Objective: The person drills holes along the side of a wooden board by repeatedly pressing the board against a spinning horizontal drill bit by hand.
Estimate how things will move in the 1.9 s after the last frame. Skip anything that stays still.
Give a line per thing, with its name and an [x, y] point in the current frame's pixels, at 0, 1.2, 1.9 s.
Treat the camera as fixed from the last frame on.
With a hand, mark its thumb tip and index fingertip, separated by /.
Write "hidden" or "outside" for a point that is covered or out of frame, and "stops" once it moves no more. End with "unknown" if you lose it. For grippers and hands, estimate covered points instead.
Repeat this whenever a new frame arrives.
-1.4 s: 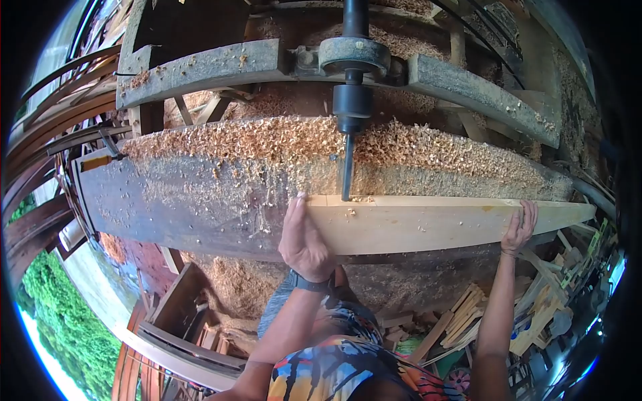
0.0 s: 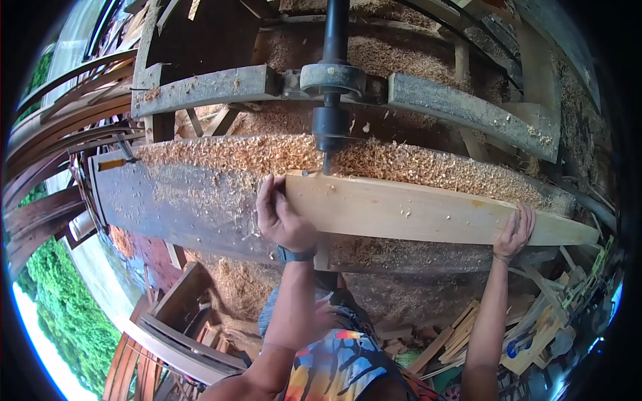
long pale wooden board: [423, 213] [414, 244] [414, 238]
left hand: [277, 198]/[270, 176] [285, 235]/[285, 216] [288, 231]/[287, 210]
right hand: [514, 214]/[520, 205] [507, 231]/[513, 222] [509, 229]/[515, 219]

